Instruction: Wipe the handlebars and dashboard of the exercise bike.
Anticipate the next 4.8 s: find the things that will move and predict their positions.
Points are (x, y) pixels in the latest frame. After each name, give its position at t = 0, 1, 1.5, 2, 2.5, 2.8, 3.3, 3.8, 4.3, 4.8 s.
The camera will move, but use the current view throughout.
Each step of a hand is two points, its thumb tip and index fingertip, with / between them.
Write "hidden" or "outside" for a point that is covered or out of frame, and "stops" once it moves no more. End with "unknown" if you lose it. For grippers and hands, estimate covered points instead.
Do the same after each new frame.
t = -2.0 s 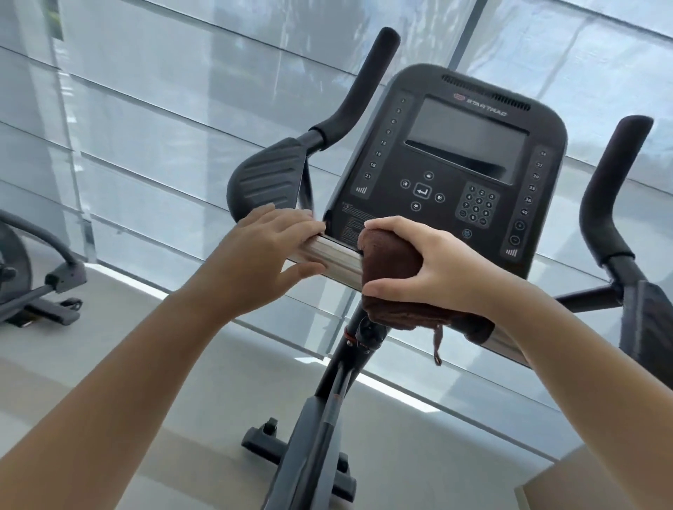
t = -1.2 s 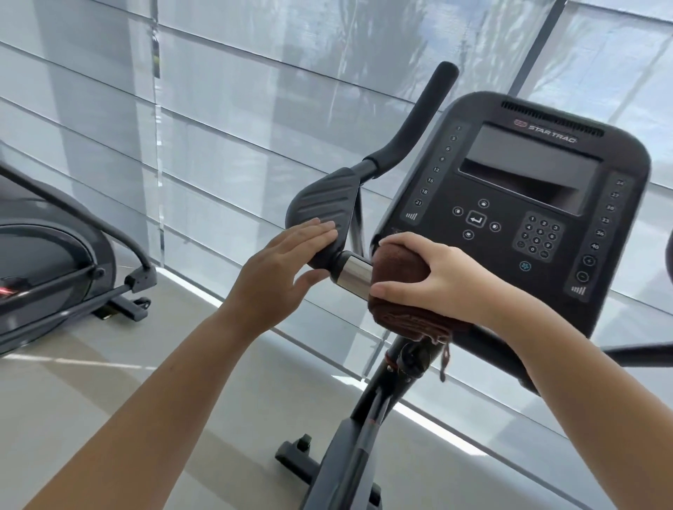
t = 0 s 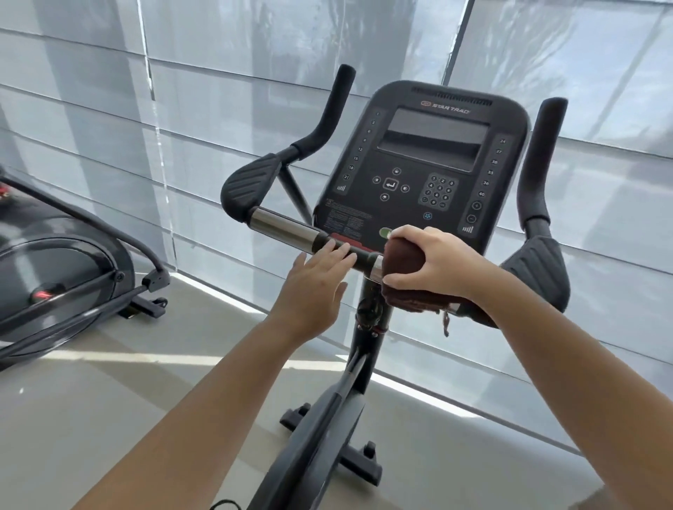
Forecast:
folded brown towel: (408, 268) (421, 281) (347, 380) hidden hidden outside outside (47, 238) (218, 192) (241, 188)
left hand: (341, 279)/(353, 248) (344, 345)/(348, 305) (236, 483)/(241, 425) unknown
right hand: (383, 277)/(384, 237) (400, 287)/(402, 243) (320, 407)/(311, 336) unknown

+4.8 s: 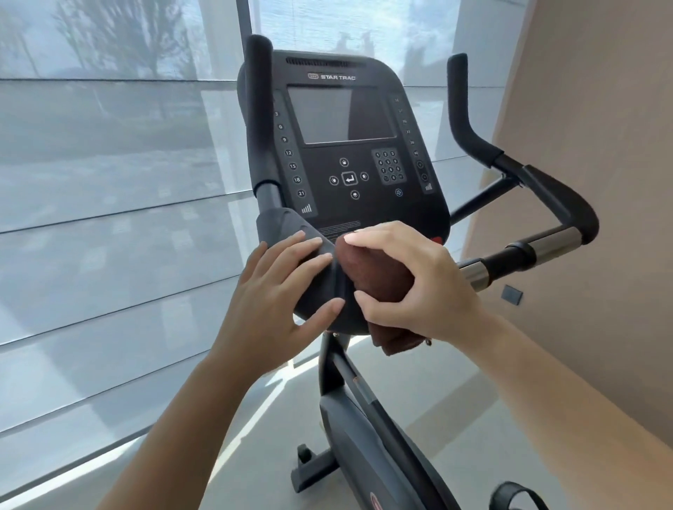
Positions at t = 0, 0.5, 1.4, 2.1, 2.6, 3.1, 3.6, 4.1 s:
folded brown towel: (383, 283) (373, 270) (352, 264) (348, 268) (294, 265) (351, 329) (393, 299) (420, 309)
left hand: (339, 295)/(326, 259) (317, 285)/(310, 253) (296, 295)/(282, 252) (282, 289)/(277, 250) (268, 267)/(265, 230) (266, 268)/(262, 233) (285, 280)/(295, 244) (291, 276)/(296, 242)
right hand: (356, 289)/(348, 238) (343, 267)/(334, 210) (331, 274)/(305, 224) (331, 273)/(315, 222) (284, 271)/(272, 220) (348, 322)/(344, 263) (383, 291)/(399, 245) (416, 301)/(444, 262)

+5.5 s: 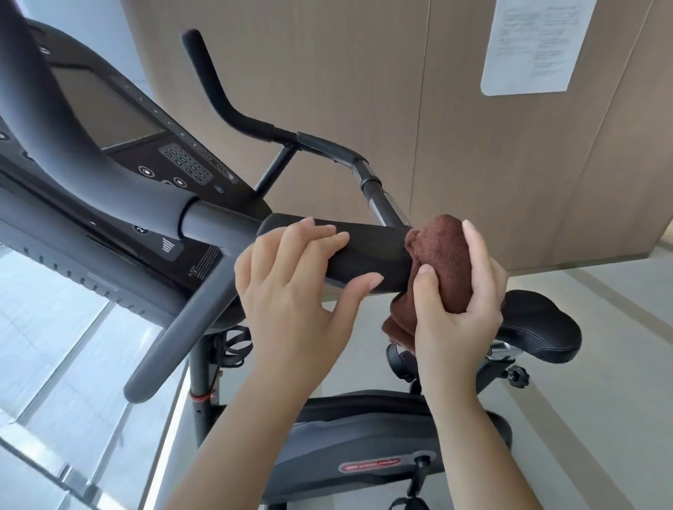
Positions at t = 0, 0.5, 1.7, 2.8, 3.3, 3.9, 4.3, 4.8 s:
folded brown towel: (440, 271) (419, 276) (202, 195) (3, 14) outside outside (40, 209) outside
left hand: (375, 259)/(341, 237) (244, 231)/(243, 205) (179, 222)/(160, 184) (100, 194)/(3, 89) (82, 191)/(16, 100) outside outside outside
right hand: (428, 270)/(467, 225) (413, 273)/(473, 230) (181, 195)/(144, 133) outside outside outside (66, 233)/(16, 163) (24, 125)/outside

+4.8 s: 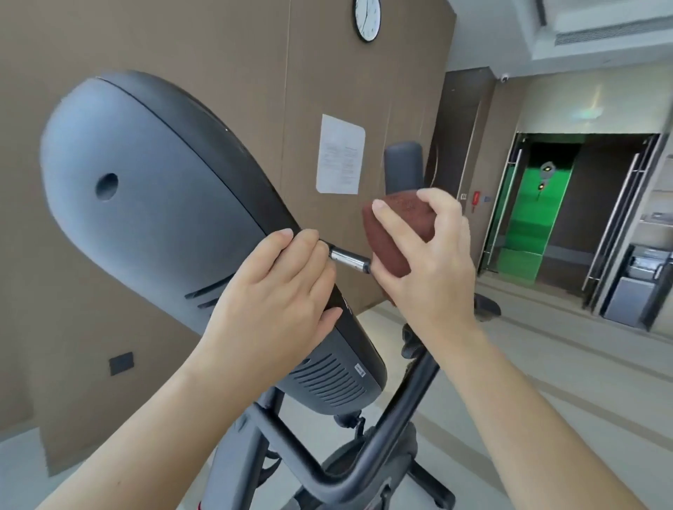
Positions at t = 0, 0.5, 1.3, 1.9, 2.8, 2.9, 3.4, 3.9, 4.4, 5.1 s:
folded brown towel: (400, 231) (395, 208) (420, 296) (506, 313) (452, 254) (452, 258) (441, 218) (449, 214) (451, 244) (411, 227)
left hand: (328, 292)/(301, 255) (317, 302)/(304, 243) (331, 289)/(305, 261) (411, 284)/(395, 238) (409, 276)/(396, 225) (409, 278)/(393, 227) (421, 264)/(391, 228) (422, 265)/(403, 225) (429, 256)/(415, 230) (410, 253)/(425, 214)
right hand: (379, 250)/(384, 203) (373, 200)/(393, 155) (402, 305)/(402, 277) (485, 310)/(489, 270) (425, 254)/(429, 201) (424, 270)/(433, 203) (424, 222)/(430, 172) (439, 222)/(443, 174) (442, 251)/(440, 207) (408, 231)/(417, 193)

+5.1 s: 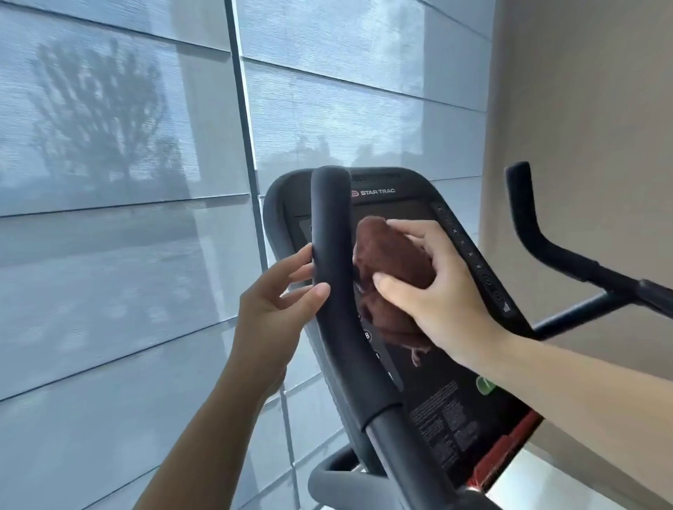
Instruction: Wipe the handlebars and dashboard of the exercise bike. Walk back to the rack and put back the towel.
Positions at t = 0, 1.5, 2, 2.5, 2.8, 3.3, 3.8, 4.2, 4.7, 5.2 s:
folded brown towel: (393, 273) (422, 366) outside outside hidden hidden hidden hidden hidden hidden
left hand: (324, 286)/(317, 244) (323, 284)/(313, 241) (384, 358)/(379, 305) outside unknown
right hand: (372, 273)/(379, 223) (384, 378)/(362, 312) outside/(437, 446) outside unknown

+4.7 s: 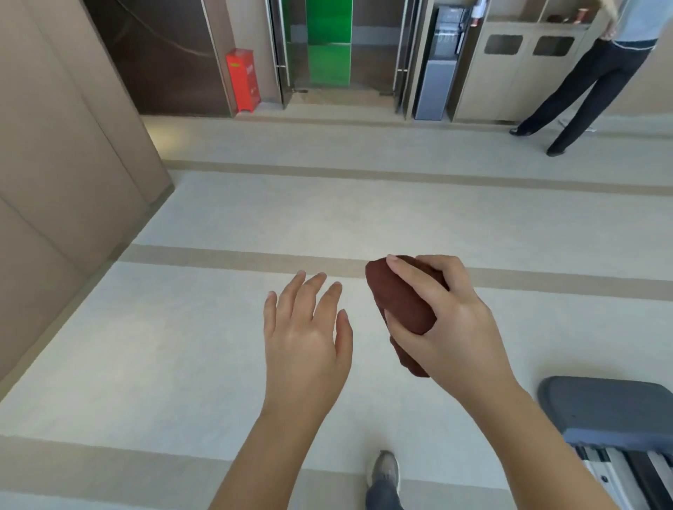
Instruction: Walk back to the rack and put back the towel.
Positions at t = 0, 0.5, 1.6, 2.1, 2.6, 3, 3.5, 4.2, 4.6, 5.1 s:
folded brown towel: (406, 306) (475, 146) (445, 47) (463, 27) (450, 7) (455, 7) outside outside outside outside
left hand: (336, 315)/(333, 292) (435, 142)/(434, 139) (424, 50)/(424, 51) (447, 31)/(448, 28) (440, 14)/(439, 12) (445, 10)/(445, 8) outside outside outside outside
right hand: (390, 314)/(390, 259) (464, 147)/(474, 116) (440, 50)/(446, 33) (459, 29)/(464, 15) (447, 8)/outside (452, 8)/outside outside outside outside outside

